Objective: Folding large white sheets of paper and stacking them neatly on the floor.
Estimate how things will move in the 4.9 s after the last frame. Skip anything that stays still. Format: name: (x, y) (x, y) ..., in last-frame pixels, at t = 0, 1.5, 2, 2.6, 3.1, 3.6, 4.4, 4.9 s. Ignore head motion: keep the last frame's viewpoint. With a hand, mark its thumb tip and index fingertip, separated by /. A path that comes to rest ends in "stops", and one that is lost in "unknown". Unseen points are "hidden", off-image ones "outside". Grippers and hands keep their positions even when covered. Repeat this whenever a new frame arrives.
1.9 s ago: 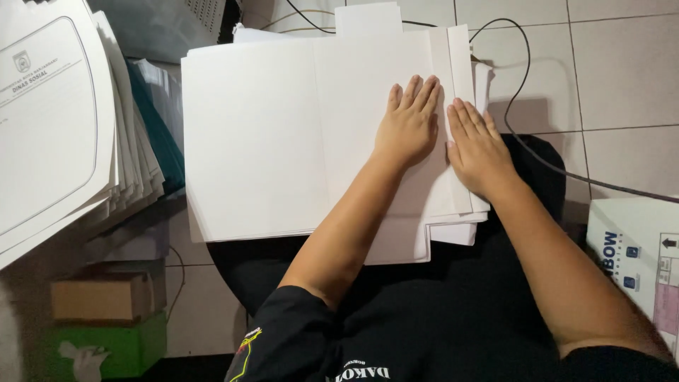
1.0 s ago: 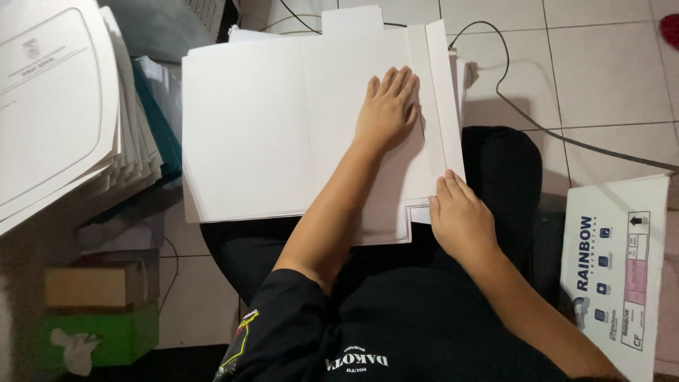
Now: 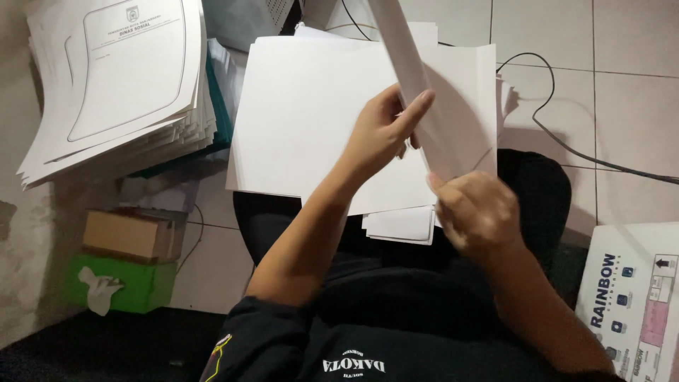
white printed paper folder: (424, 95) (352, 144) (353, 133) (350, 135) (341, 132) (339, 134) (345, 137) (351, 131)
left hand: (427, 94)/(426, 108) (379, 88)/(371, 58) (377, 82)/(368, 56) (369, 80)/(358, 56) (393, 121)/(395, 88) (377, 59)/(367, 31) (333, 143)/(312, 119) (336, 138)/(312, 115)
right hand: (444, 192)/(436, 184) (387, 86)/(390, 55) (409, 155)/(410, 121) (391, 112)/(397, 80) (393, 179)/(401, 148) (394, 175)/(405, 147) (378, 153)/(394, 123) (369, 97)/(380, 70)

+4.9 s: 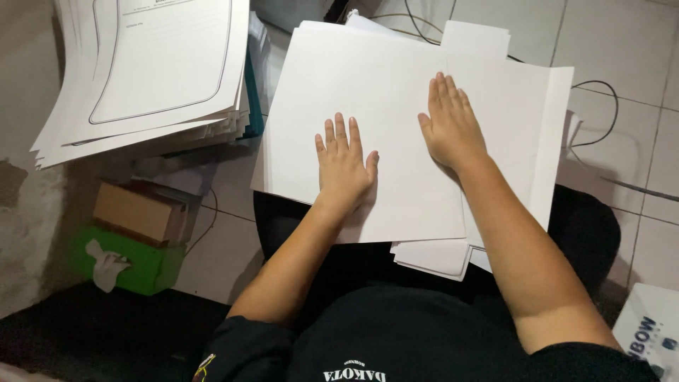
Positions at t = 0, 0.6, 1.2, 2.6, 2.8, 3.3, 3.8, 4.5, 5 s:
white printed paper folder: (387, 143) (384, 138) (122, 108) (167, 61) stops
white printed paper folder: (515, 133) (515, 133) (515, 133) (425, 137) (431, 140) (429, 165) (340, 156) (335, 138) (334, 141)
left hand: (375, 153)/(351, 123) (349, 224)/(371, 197) (186, 126)/(184, 110) (300, 165)/(262, 162) (285, 163)/(266, 169) (301, 178)/(294, 165) (225, 166)/(167, 144) (450, 146)/(450, 109) (449, 140)/(448, 105)
right hand: (420, 114)/(434, 84) (496, 192)/(462, 171) (408, 225)/(410, 188) (530, 208)/(541, 189) (548, 209)/(550, 189) (536, 252)/(544, 210) (457, 208)/(462, 167) (458, 215)/(462, 179) (462, 135)/(466, 101)

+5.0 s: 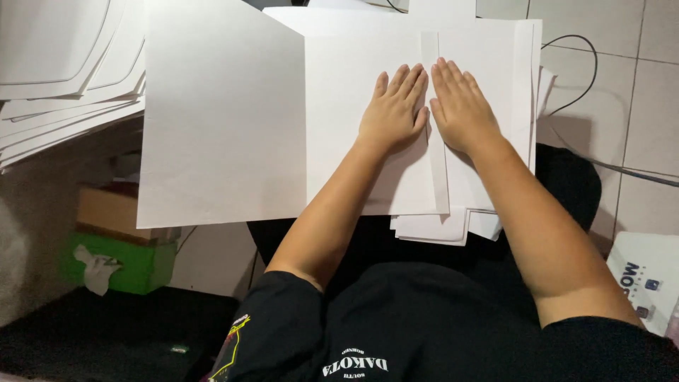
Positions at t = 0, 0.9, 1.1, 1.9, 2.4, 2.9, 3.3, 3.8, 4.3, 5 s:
white printed paper folder: (306, 122) (310, 130) (312, 119) (313, 120) (316, 128) (348, 129) (428, 117) (344, 96) (360, 122) (359, 118)
left hand: (424, 108)/(420, 71) (427, 112)/(420, 74) (441, 112)/(424, 68) (445, 126)/(441, 91) (440, 168)/(446, 131) (422, 185)/(444, 170) (390, 142)/(413, 135) (287, 127)/(280, 112) (303, 165)/(291, 137) (391, 88)/(375, 52)
right hand: (435, 101)/(437, 65) (436, 88)/(438, 55) (444, 159)/(449, 122) (441, 191)/(452, 155) (463, 170)/(469, 150) (502, 157)/(505, 142) (510, 158)/(496, 130) (430, 173)/(443, 150) (413, 168)/(430, 138) (400, 90)/(405, 51)

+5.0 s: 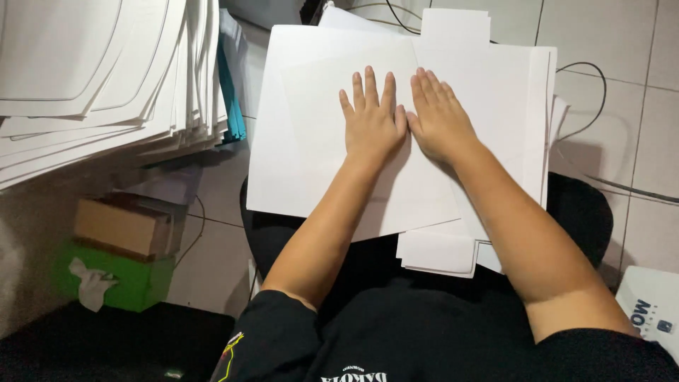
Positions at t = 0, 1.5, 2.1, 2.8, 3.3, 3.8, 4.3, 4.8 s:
white printed paper folder: (366, 138) (355, 137) (363, 122) (284, 126) (22, 95) (108, 77) stops
white paper folder with tabs: (493, 111) (493, 111) (493, 111) (493, 111) (493, 111) (493, 111) (413, 143) (393, 145)
left hand: (401, 111)/(387, 76) (404, 173)/(399, 139) (362, 208)/(373, 182) (263, 204)/(279, 229) (57, 111)/(71, 124) (296, 185)/(250, 167) (280, 169)/(251, 177) (260, 165)/(241, 158)
right hand: (410, 114)/(417, 76) (409, 130)/(413, 98) (486, 135)/(448, 131) (400, 173)/(394, 162) (397, 179)/(391, 170) (474, 183)/(489, 162) (491, 189)/(539, 164) (502, 193)/(501, 186)

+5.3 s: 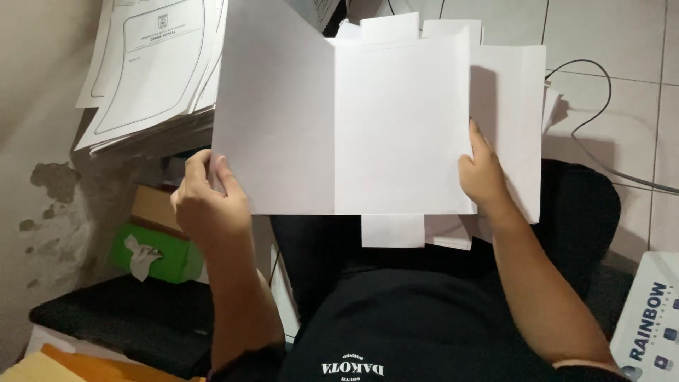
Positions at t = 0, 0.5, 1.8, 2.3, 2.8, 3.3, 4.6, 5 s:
white paper folder with tabs: (339, 125) (327, 127) (329, 125) (344, 136) (379, 112) (378, 112) (392, 119) (455, 171)
left hand: (221, 162)/(211, 156) (436, 118)/(436, 89) (426, 157)/(428, 127) (383, 218)/(388, 212) (407, 170)/(406, 149) (398, 167)/(399, 164) (444, 204)/(463, 201) (385, 225)/(388, 222)
right hand: (469, 161)/(472, 123) (428, 161)/(437, 136) (438, 181)/(437, 153) (449, 172)/(461, 149) (494, 166)/(506, 141) (407, 208)/(434, 171) (475, 191)/(474, 176) (537, 139)/(528, 122)

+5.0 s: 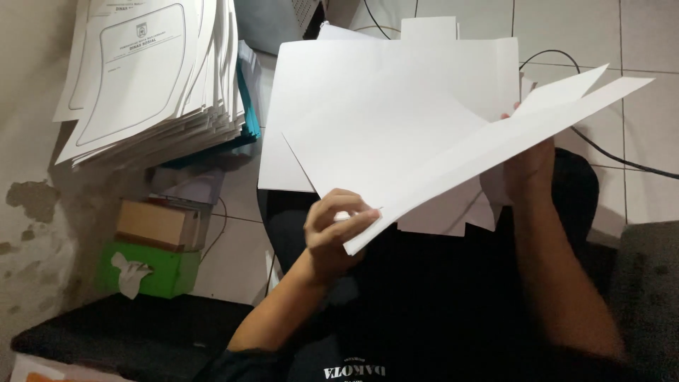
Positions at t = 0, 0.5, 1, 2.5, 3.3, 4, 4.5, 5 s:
white paper folder with tabs: (446, 159) (401, 106) (401, 128) (396, 124) (397, 128) (402, 123) (391, 126) (397, 124)
left hand: (378, 219)/(380, 216) (309, 92)/(306, 78) (370, 122)/(349, 97) (397, 136)/(395, 110) (342, 104)/(326, 82) (381, 108)/(361, 80) (335, 91)/(318, 68) (373, 187)/(360, 149)
right hand: (522, 126)/(512, 110) (497, 120)/(508, 101) (468, 140)/(473, 120) (403, 136)/(411, 105) (435, 103)/(453, 74) (426, 105)/(453, 78) (432, 89)/(456, 60) (450, 163)/(483, 134)

